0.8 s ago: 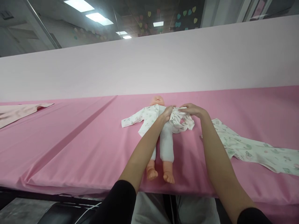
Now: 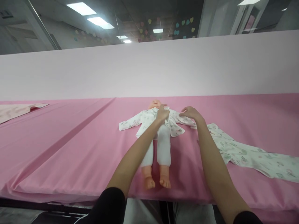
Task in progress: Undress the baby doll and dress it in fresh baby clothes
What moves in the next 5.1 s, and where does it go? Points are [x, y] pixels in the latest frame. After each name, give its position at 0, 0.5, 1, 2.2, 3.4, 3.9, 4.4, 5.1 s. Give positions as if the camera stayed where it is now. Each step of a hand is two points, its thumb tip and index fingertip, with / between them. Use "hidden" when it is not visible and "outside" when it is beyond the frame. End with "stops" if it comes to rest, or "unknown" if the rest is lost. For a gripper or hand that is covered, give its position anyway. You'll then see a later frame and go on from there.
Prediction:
left hand: [168, 113]/[167, 105] [153, 114]/[153, 114] [155, 107]/[155, 108] [157, 107]/[158, 108] [156, 114]/[157, 113] stops
right hand: [181, 115]/[182, 112] [158, 114]/[160, 117] [159, 108]/[160, 113] [160, 109]/[158, 109] unknown

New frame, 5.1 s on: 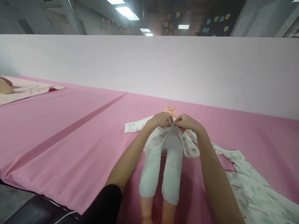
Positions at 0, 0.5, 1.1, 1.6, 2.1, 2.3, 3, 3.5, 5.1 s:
left hand: [169, 125]/[172, 125] [170, 126]/[171, 126] [169, 127]/[170, 127] [169, 124]/[171, 125] [169, 123]/[171, 120] [166, 125]/[168, 125] [168, 136]/[167, 135] [166, 130]/[169, 131] [167, 135]/[164, 129]
right hand: [177, 127]/[177, 128] [177, 127]/[176, 128] [176, 126]/[175, 127] [175, 128]/[173, 128] [174, 124]/[175, 125] [176, 126]/[178, 127] [174, 134]/[176, 134] [173, 130]/[175, 128] [167, 134]/[171, 131]

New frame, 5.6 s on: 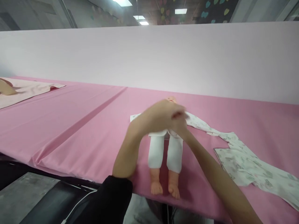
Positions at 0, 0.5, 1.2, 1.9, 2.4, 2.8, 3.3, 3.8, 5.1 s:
white printed baby shirt: [169, 126] [169, 127] [169, 126] [169, 123] [170, 123] [169, 123] [168, 122] [168, 122] [172, 120]
left hand: [179, 130]/[178, 139] [168, 122]/[172, 116] [164, 120]/[170, 116] [167, 114]/[167, 115] [169, 115]/[171, 115] [169, 117]/[170, 114] [168, 111]/[170, 108] [170, 111]/[171, 109] [168, 118]/[166, 118]

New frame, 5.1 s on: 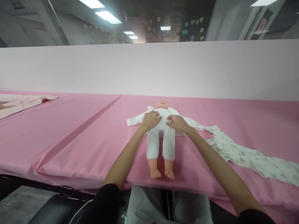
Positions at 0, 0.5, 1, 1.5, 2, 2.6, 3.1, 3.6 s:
baby doll: [162, 128] [165, 124] stops
white baby pants with green print: [248, 157] [248, 157] [233, 138] [215, 113] [164, 104] [169, 126] [176, 125] [187, 124]
left hand: [160, 116]/[158, 117] [163, 125]/[156, 126] [160, 125]/[155, 120] [195, 119]/[191, 105] [164, 87]/[154, 75] [180, 100]/[176, 98] [178, 112]/[179, 96] [168, 100]/[166, 98]

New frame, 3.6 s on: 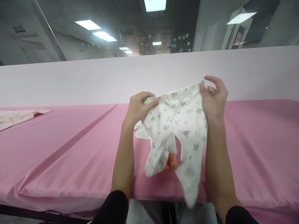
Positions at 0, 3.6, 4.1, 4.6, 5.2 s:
white baby pants with green print: [177, 124] [166, 127] [162, 126] [166, 126] [170, 128]
left hand: [158, 103]/[156, 101] [160, 96]/[168, 102] [159, 100]/[166, 103] [164, 99]/[168, 98] [168, 101]/[167, 107]

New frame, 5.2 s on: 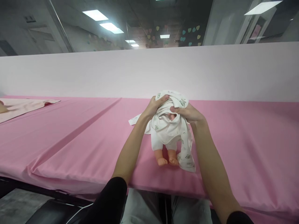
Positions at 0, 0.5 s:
baby doll: [165, 146] [164, 126]
white baby pants with green print: [171, 123] [193, 127]
left hand: [171, 96]/[169, 103] [161, 134]/[163, 134]
right hand: [168, 113]/[167, 110] [187, 108]/[193, 108]

